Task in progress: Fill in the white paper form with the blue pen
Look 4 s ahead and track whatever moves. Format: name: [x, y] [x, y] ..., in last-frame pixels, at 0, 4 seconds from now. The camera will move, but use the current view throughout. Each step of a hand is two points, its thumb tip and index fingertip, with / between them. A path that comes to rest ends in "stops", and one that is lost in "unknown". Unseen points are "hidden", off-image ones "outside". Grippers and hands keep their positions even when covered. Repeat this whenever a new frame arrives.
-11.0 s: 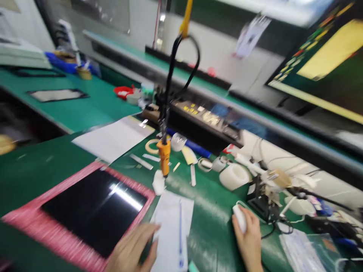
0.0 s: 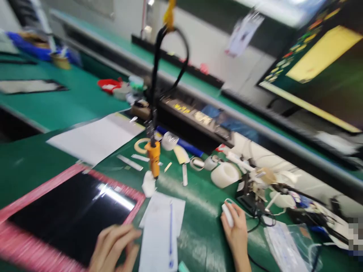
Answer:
left hand: [126, 236]/[138, 236] [164, 182]/[161, 182]

